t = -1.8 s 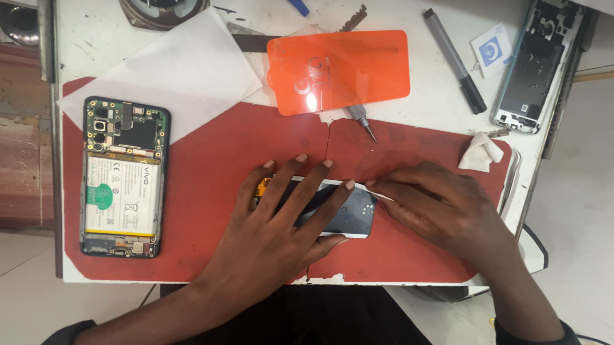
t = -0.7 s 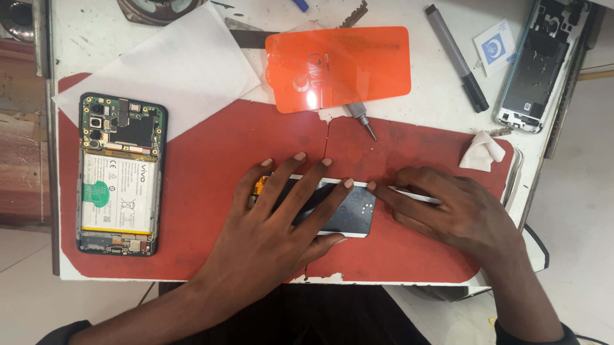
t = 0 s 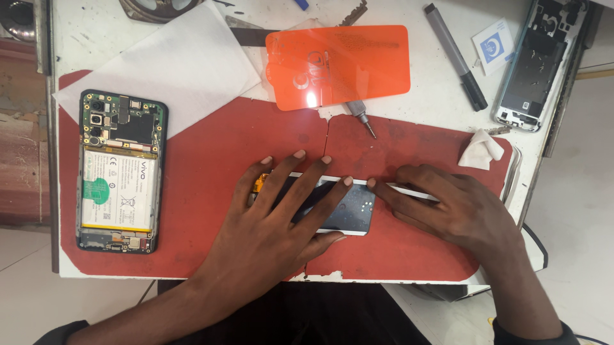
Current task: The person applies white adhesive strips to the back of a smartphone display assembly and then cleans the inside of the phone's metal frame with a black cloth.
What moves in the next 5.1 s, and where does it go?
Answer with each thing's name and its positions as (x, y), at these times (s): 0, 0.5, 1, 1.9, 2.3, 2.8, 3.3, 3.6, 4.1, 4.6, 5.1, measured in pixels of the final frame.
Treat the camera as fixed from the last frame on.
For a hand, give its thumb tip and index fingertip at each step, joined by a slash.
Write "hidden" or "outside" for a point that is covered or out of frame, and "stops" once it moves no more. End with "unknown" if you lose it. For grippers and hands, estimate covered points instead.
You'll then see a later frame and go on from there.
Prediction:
white adhesive strip: (416, 194) (429, 190) (414, 195) (406, 192) (420, 191) (418, 190) (412, 192) (407, 193) (419, 202) (452, 213) (437, 220)
left hand: (339, 240)/(341, 182) (340, 240)/(336, 184) (370, 205)/(339, 227) (376, 194)/(355, 223) (377, 194)/(350, 223) (377, 194)/(349, 225) (374, 189)/(350, 223) (375, 188)/(352, 221) (376, 189)/(350, 222) (362, 205)/(364, 184) (363, 226)/(377, 196)
right hand: (408, 203)/(380, 186) (404, 206)/(384, 185) (402, 200)/(399, 183) (394, 200)/(395, 176) (397, 192)/(400, 182) (396, 191)/(397, 179) (388, 193)/(388, 179) (385, 194)/(387, 180) (392, 203)/(395, 193) (433, 214)/(439, 197) (412, 206)/(423, 196)

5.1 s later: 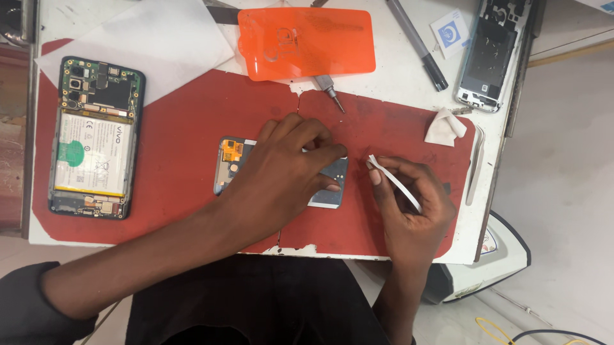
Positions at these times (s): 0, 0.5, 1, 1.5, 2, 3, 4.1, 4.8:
white adhesive strip: (397, 182) (399, 176) (399, 176) (399, 173) (398, 174) (400, 200) (279, 205) (273, 169)
left hand: (330, 189)/(342, 158) (330, 185)/(338, 163) (327, 185)/(344, 155) (316, 182)/(341, 157) (312, 179)/(336, 151) (274, 175)/(271, 161) (233, 197)/(235, 193) (218, 162)/(213, 163)
right hand: (374, 170)/(384, 161) (378, 165)/(385, 157) (378, 165)/(385, 156) (376, 164)/(383, 154) (375, 164)/(383, 153) (382, 199)/(389, 187) (284, 205)/(291, 184) (283, 169)/(283, 153)

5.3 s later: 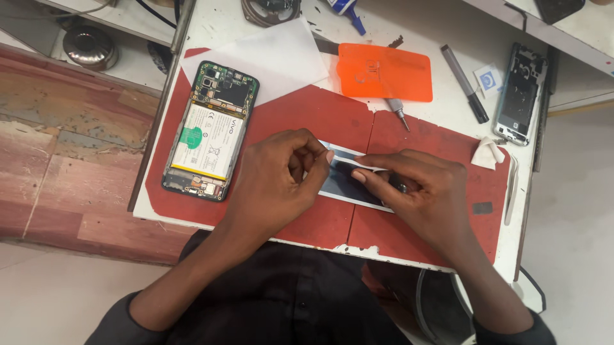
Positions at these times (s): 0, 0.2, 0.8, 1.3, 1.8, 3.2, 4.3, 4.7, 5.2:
white adhesive strip: (357, 164) (364, 164) (377, 158) stops
left hand: (332, 155)/(317, 162) (333, 157)/(319, 159) (321, 143)/(317, 141) (322, 144)/(318, 142) (335, 182)/(320, 162) (302, 155)/(321, 136) (298, 159)/(318, 146) stops
right hand: (362, 178)/(364, 157) (365, 169)/(367, 156) (367, 165)/(370, 149) (374, 159)/(376, 148) (364, 160)/(367, 145) stops

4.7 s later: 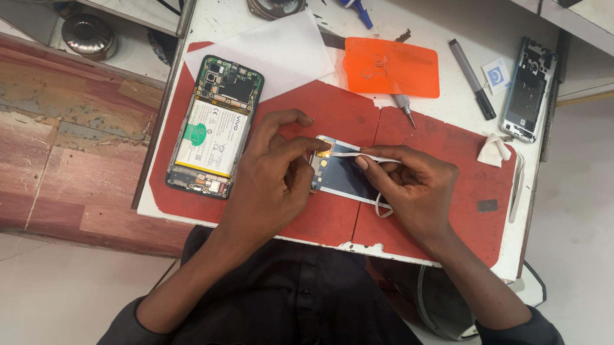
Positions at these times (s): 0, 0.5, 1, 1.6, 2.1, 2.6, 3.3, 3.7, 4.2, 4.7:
white adhesive strip: (374, 157) (376, 159) (377, 160) (369, 163) (366, 162) (364, 163) (413, 173) (407, 177) (395, 177) (399, 185)
smartphone display assembly: (352, 172) (354, 172) (353, 173) (361, 176) stops
left hand: (301, 161)/(321, 150) (304, 162)/(322, 151) (345, 177)/(338, 155) (329, 172)/(335, 153) (328, 172)/(335, 151) (345, 182)/(354, 154) (346, 177)/(337, 155) (348, 183)/(339, 157) (347, 183)/(338, 156) (350, 189)/(351, 164)
right hand: (365, 163)/(366, 150) (365, 163)/(367, 150) (366, 166)/(367, 151) (389, 182)/(383, 165) (399, 185)/(382, 164) (400, 186)/(382, 165) (420, 185)/(415, 152) (401, 199)/(404, 164) (398, 198)/(399, 169) (427, 211)/(420, 190)

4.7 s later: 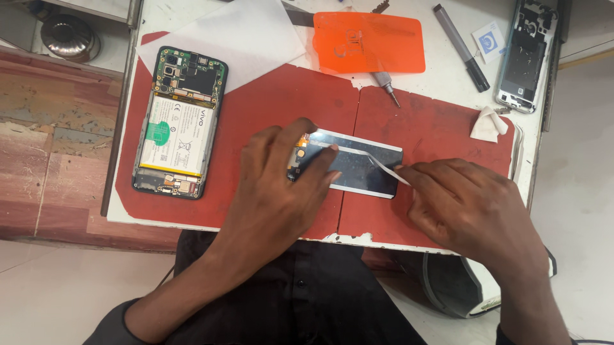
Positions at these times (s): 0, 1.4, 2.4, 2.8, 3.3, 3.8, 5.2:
white adhesive strip: (386, 169) (417, 166) (427, 167) (437, 174) (419, 169) (425, 172) (438, 177)
left hand: (329, 178)/(328, 151) (355, 193)/(352, 155) (359, 191)/(363, 158) (360, 192)/(364, 158) (359, 192)/(366, 157) (359, 194)/(364, 158) (398, 173)/(371, 187)
right hand: (416, 194)/(407, 172) (422, 188)/(410, 172) (431, 187)/(415, 171) (460, 194)/(419, 172) (421, 186)/(417, 159) (440, 184)/(429, 150) (423, 184)/(422, 170)

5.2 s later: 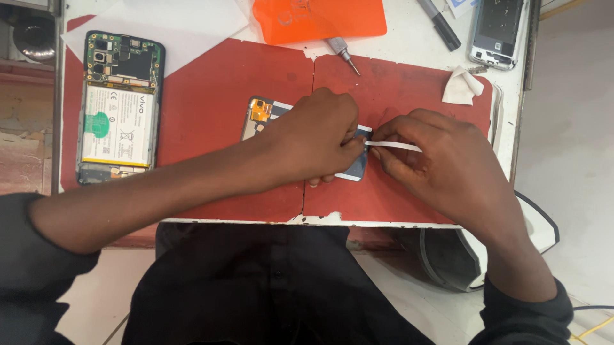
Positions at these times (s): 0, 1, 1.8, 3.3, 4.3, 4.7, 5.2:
white adhesive strip: (395, 145) (401, 146) (414, 173) (301, 172) (310, 142) stops
smartphone display assembly: (307, 139) (307, 141) (306, 141) (290, 132) stops
left hand: (354, 144)/(326, 162) (351, 143)/(332, 163) (358, 143)/(334, 164) (265, 171)/(265, 172) (255, 177)/(255, 161) (254, 176)/(259, 149) (258, 174)/(257, 145)
right hand: (380, 154)/(379, 139) (381, 151)/(380, 136) (388, 158)/(392, 154) (297, 188)/(304, 158) (292, 140)/(292, 129) stops

